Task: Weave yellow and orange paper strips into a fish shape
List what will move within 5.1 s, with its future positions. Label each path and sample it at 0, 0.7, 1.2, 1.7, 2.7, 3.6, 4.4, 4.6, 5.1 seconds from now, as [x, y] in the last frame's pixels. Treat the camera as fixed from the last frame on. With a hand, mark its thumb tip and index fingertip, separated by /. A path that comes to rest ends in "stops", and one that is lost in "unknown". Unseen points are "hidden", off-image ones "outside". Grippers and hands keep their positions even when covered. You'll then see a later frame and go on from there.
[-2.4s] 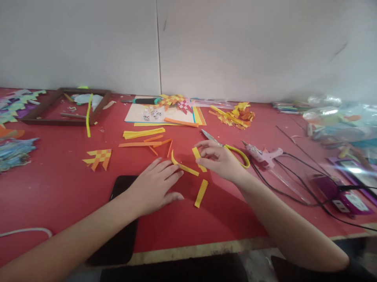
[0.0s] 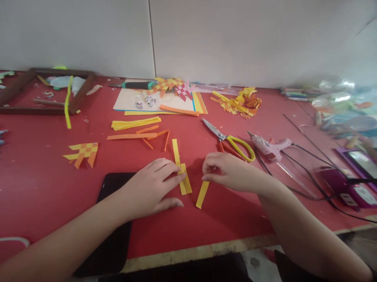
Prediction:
yellow paper strip: [203, 193] [199, 165] [179, 173] [184, 185] [185, 173] [193, 167] [190, 168] stops
left hand: [183, 204]/[185, 177] [185, 198]/[184, 172] [178, 178]/[176, 170] [181, 187]/[173, 209] [179, 180]/[178, 195] [189, 204]/[185, 176] [190, 208]/[186, 177] stops
right hand: [203, 176]/[209, 178] [207, 161]/[211, 166] [194, 173]/[197, 169] [190, 186]/[190, 166] [183, 183]/[189, 178] [194, 165]/[199, 165] [192, 169]/[185, 165] stops

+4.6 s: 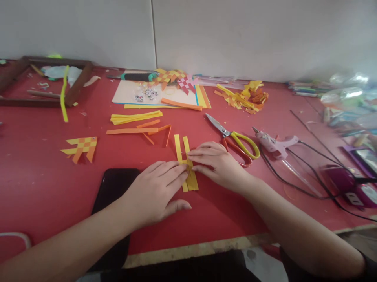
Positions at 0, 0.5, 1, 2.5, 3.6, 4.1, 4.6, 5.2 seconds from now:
orange paper strip: [132, 131] [132, 131] [132, 131] [190, 181] [202, 172] [198, 164] [185, 165] [186, 169]
left hand: [192, 206]/[188, 174] [191, 206]/[188, 173] [191, 205]/[188, 174] [183, 182]/[182, 187] [190, 181]/[194, 185] [183, 172]/[185, 162] [183, 169]/[182, 152] [188, 177]/[183, 157]
right hand: [193, 165]/[186, 161] [193, 167]/[186, 162] [192, 169]/[187, 163] [202, 180]/[205, 181] [217, 160]/[215, 170] [195, 170]/[197, 157] [196, 169]/[195, 163] [195, 165]/[191, 163]

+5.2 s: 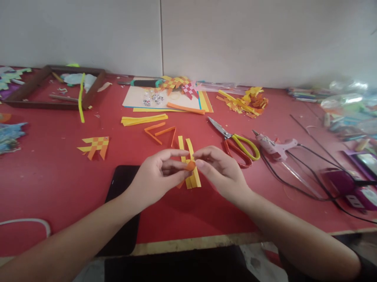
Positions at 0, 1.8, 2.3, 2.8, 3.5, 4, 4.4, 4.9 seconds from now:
yellow paper strip: [193, 179] [193, 179] [190, 165] [189, 164] [189, 166] [189, 165] [189, 165] [192, 179]
orange paper strip: [190, 166] [169, 166] [159, 172] [159, 172] [159, 172] [159, 172] [159, 172] [168, 162]
pink hot glue gun: [274, 147] [270, 147] [283, 136] [216, 157] [211, 156] [238, 152] [255, 149] [273, 147]
left hand: [192, 172]/[187, 156] [168, 166]/[165, 168] [205, 205]/[199, 181] [209, 214]/[196, 178] [207, 213]/[194, 178] [206, 214]/[194, 177] [206, 214]/[194, 177] [168, 166]/[169, 162]
right hand: [198, 162]/[195, 161] [280, 149]/[268, 144] [270, 144]/[257, 135] [223, 158]/[227, 159] [223, 158]/[230, 157] unknown

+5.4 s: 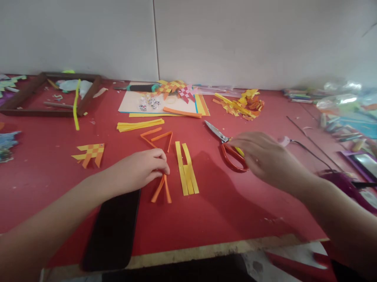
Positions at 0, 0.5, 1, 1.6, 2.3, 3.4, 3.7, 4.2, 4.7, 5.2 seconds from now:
yellow paper strip: [191, 168] [191, 168] [191, 168] [191, 168] [190, 161] [191, 160] [191, 160] [191, 159] [192, 159] [192, 164]
orange paper strip: [163, 183] [181, 179] [187, 169] [186, 169] [185, 170] [184, 170] [184, 170] [184, 170] [184, 170] [190, 168]
left hand: [161, 170]/[165, 176] [174, 178]/[176, 172] [178, 176]/[176, 179] [189, 191]/[184, 180] [188, 192]/[181, 185] [190, 191]/[181, 183] [190, 191]/[181, 182] [191, 196]/[181, 182] [192, 197]/[184, 176] [192, 200]/[183, 178]
right hand: [245, 151]/[229, 147] [188, 178]/[184, 173] [195, 164]/[189, 166] [197, 164]/[189, 168] [189, 170]/[183, 169] [188, 168]/[183, 170] [189, 168]/[184, 170] [189, 168]/[183, 170] [189, 168]/[183, 170] [191, 168]/[186, 163]

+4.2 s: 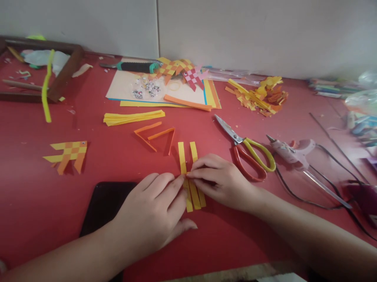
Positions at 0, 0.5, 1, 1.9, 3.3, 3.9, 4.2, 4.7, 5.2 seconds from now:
yellow paper strip: [195, 197] [195, 197] [195, 197] [193, 197] [194, 198] [195, 199] [193, 187] [193, 186] [195, 196]
yellow paper strip: [196, 161] [196, 161] [197, 168] [198, 169] [197, 168] stops
orange paper strip: [188, 176] [188, 177] [195, 175] stops
left hand: [196, 216]/[184, 193] [197, 216]/[187, 186] [197, 219]/[187, 188] [184, 195]/[186, 185] [186, 195]/[188, 184] [184, 197]/[190, 187] [187, 196]/[191, 190] stops
right hand: [195, 177]/[187, 179] [195, 178]/[187, 179] [198, 179]/[191, 173] [202, 202]/[194, 195] [211, 186]/[207, 186] [208, 201]/[200, 201] [205, 198]/[203, 195] [208, 193]/[199, 190] [207, 194]/[199, 194]

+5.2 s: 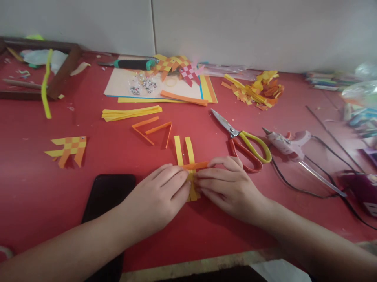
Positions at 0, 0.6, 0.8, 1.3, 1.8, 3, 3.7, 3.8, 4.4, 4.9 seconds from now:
right hand: [203, 184]/[196, 185] [201, 186]/[195, 182] [201, 187]/[196, 183] [201, 186]/[195, 183] [199, 190]/[196, 187] [203, 179]/[195, 172] [201, 171]/[197, 162] [202, 170]/[199, 161] [200, 164]/[201, 161] [199, 163]/[203, 167]

